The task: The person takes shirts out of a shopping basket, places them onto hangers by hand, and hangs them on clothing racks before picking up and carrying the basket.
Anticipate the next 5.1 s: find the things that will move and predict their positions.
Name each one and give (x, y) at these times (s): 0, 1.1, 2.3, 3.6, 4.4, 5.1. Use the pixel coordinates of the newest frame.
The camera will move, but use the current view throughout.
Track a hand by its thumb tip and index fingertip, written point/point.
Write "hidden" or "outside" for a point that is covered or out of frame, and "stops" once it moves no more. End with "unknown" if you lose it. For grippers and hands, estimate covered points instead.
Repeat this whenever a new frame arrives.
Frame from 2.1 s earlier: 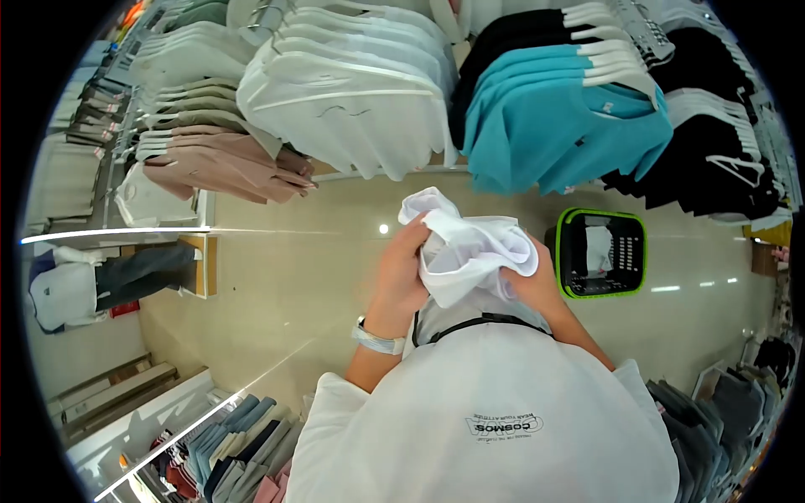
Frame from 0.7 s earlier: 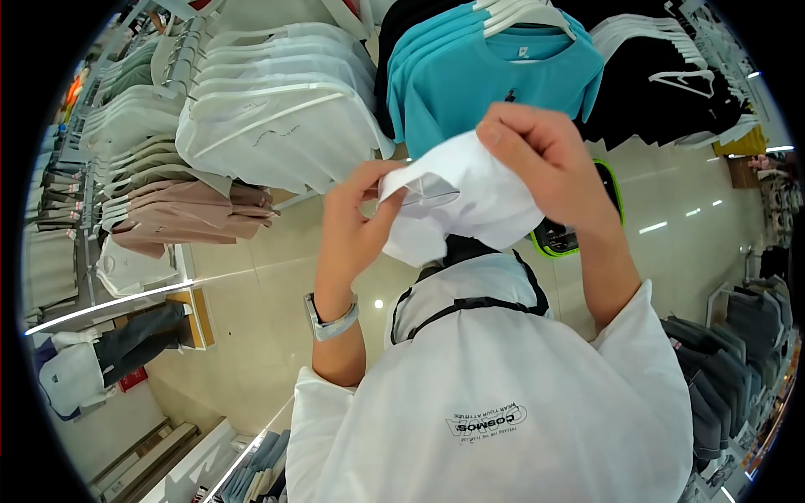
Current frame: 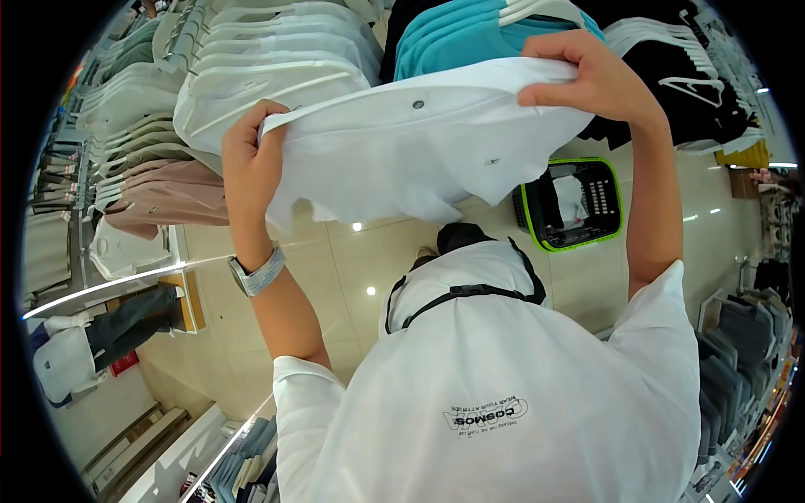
white T-shirt: (415, 145) (282, 151) (248, 135) (205, 177) (241, 157) (214, 166)
white clothes hanger: (264, 83) (221, 92) (334, 102) (276, 109) (208, 139) (200, 159)
left hand: (278, 121)/(285, 121) (243, 176)/(246, 170) (213, 146)/(214, 141) (241, 111)/(226, 119) (166, 157)/(164, 171) (146, 153)/(149, 168)
right hand: (523, 90)/(541, 87) (235, 81)/(243, 57) (308, 82)/(330, 67) (246, 162)/(241, 134) (342, 77)/(320, 111) (329, 59)/(330, 61)

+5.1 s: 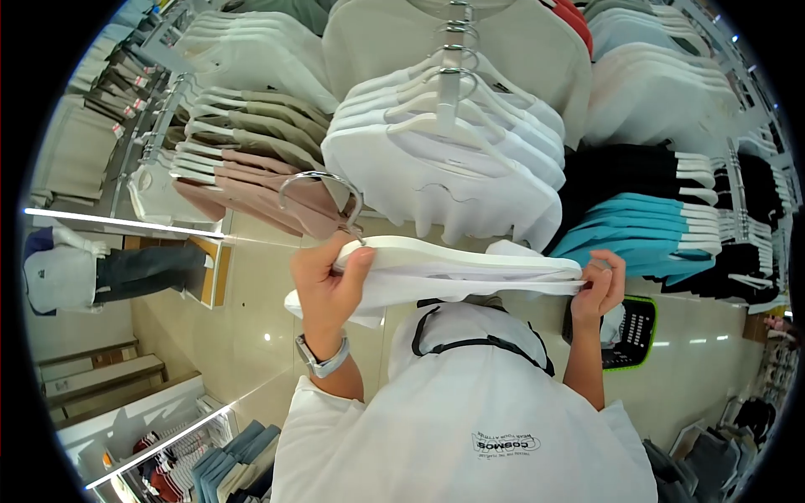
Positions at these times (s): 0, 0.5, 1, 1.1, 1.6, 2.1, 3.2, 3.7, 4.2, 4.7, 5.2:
white T-shirt: (434, 282) (457, 292) (447, 267) (446, 257) (437, 199) (437, 196) (533, 234) stops
white clothes hanger: (409, 255) (424, 265) (453, 241) (454, 221) (452, 156) (448, 149) hidden hidden hidden hidden hidden
black T-shirt: hidden hidden hidden hidden hidden hidden (588, 321) (588, 321) (588, 321) (596, 322) (650, 345)
left hand: (374, 245)/(359, 256) (402, 259)/(380, 260) (450, 243)/(418, 234) (439, 215)/(413, 214) (355, 163)/(349, 166) (318, 165)/(314, 164) (593, 391)/(589, 388) (617, 366)/(613, 363) (604, 340)/(599, 334) (604, 333)/(596, 330) (659, 348)/(655, 343)
right hand: (606, 268)/(594, 252) (583, 291)/(584, 281) (515, 269)/(516, 257) (518, 253)/(520, 242) (517, 197)/(527, 183) (565, 222)/(567, 219) (588, 397)/(584, 402) (617, 393)/(614, 398) (606, 347)/(608, 346) (604, 336)/(604, 334) (661, 362)/(660, 365)

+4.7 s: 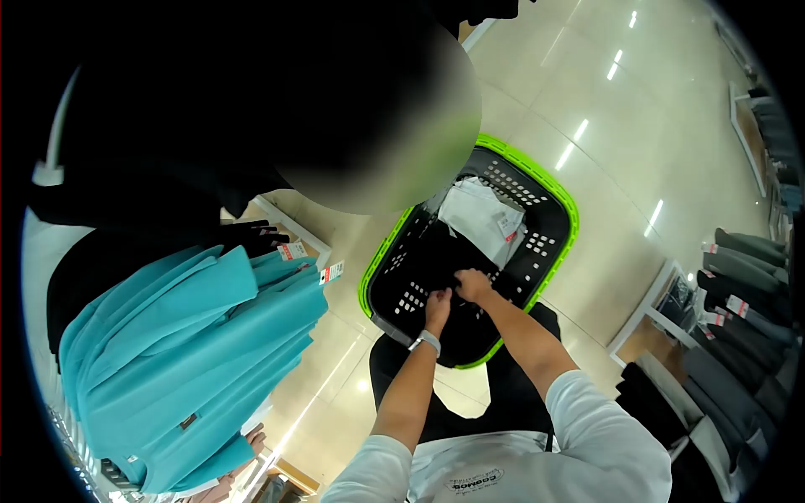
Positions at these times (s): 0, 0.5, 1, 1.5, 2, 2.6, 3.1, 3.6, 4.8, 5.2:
black T-shirt: (447, 264) (440, 341) (559, 395) (505, 438) (690, 189) hidden hidden hidden hidden hidden
left hand: (449, 289)/(444, 289) (415, 389)/(413, 367) unknown
right hand: (457, 289)/(459, 282) (408, 461)/(423, 455) (543, 354)/(514, 374) (585, 168)/(556, 175) unknown

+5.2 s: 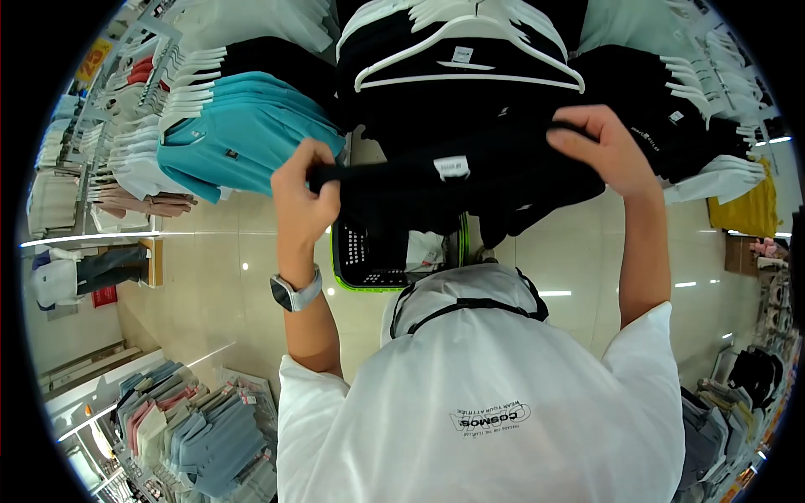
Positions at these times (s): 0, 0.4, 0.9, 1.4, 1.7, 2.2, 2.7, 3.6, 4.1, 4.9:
black T-shirt: (459, 182) (470, 220) (444, 205) (402, 208) (396, 217) (401, 224) (422, 229) (411, 246) (418, 226) (423, 228)
white clothes hanger: (469, 43) (469, 43) (467, 42) (477, 42) (515, 118) (533, 123) (491, 144) (451, 148) (401, 161) (398, 179)
left hand: (327, 177)/(325, 167) (350, 230)/(355, 222) (411, 183)/(409, 181) (367, 154)/(361, 170) (351, 158)/(349, 176) (364, 172)/(365, 170) (420, 163)/(405, 178) (419, 164)/(392, 164) (348, 170)/(333, 182) (385, 171)/(356, 163)
right hand: (550, 136)/(556, 146) (538, 167)/(548, 177) (491, 37)/(511, 20) (496, 27)/(508, 34) (560, 79)/(566, 79) (581, 97)/(585, 88) (508, 129)/(517, 125) (451, 255)/(452, 235) (564, 149)/(526, 159) (528, 184)/(518, 154)

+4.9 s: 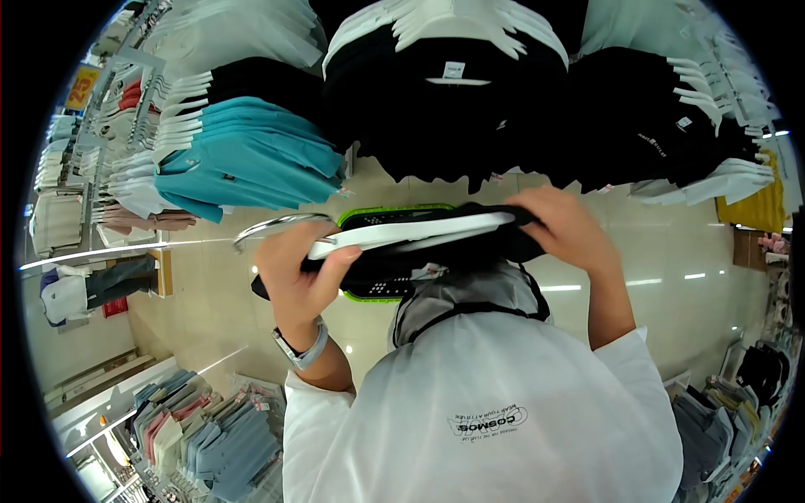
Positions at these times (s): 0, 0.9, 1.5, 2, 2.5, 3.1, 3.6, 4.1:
black T-shirt: (421, 251) (468, 112) (454, 122) (444, 127) (460, 136) stops
white clothes hanger: (384, 235) (478, 46) (470, 44) (464, 43) stops
black T-shirt: hidden (392, 251) (392, 251) (392, 251) (392, 251) (388, 251) (401, 247) (442, 260)
left hand: (364, 244)/(336, 232) (382, 78)/(368, 77) (343, 114)/(336, 107) (304, 160)/(304, 158) (427, 275)/(428, 276) (400, 262)/(393, 259) (403, 260)/(402, 263) (471, 274)/(464, 282)
right hand: (521, 226)/(511, 197) (551, 79)/(552, 72) (535, 84)/(543, 71) (573, 130)/(584, 131) (454, 258)/(456, 261) (427, 259)/(428, 261) (423, 251)/(425, 261) (479, 256)/(460, 262)

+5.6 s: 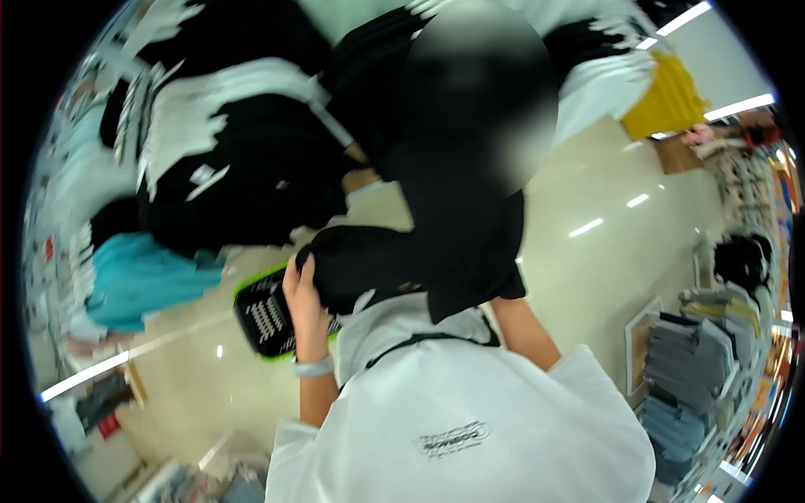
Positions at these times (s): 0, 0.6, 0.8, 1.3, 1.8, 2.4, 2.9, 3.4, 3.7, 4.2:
black T-shirt: (434, 245) (352, 276) (337, 302) (311, 313) (266, 363) (283, 365) (304, 309) (269, 307) (241, 363) (182, 399)
left hand: (313, 257)/(318, 248) (337, 294)/(339, 276) (332, 300)/(324, 278) (326, 321)/(322, 293) (303, 332)/(268, 301) (292, 333)/(311, 321) (215, 288)/(207, 291) (197, 313)/(220, 333) (254, 338)/(264, 333) (223, 378)/(193, 372)
right hand: (484, 234)/(472, 231) (419, 256)/(404, 257) (403, 264)/(389, 265) (385, 274)/(368, 236) (317, 325)/(315, 300) (319, 342)/(301, 329) (352, 163)/(324, 167) (324, 185)/(307, 178) (246, 299)/(230, 287) (170, 369)/(167, 359)

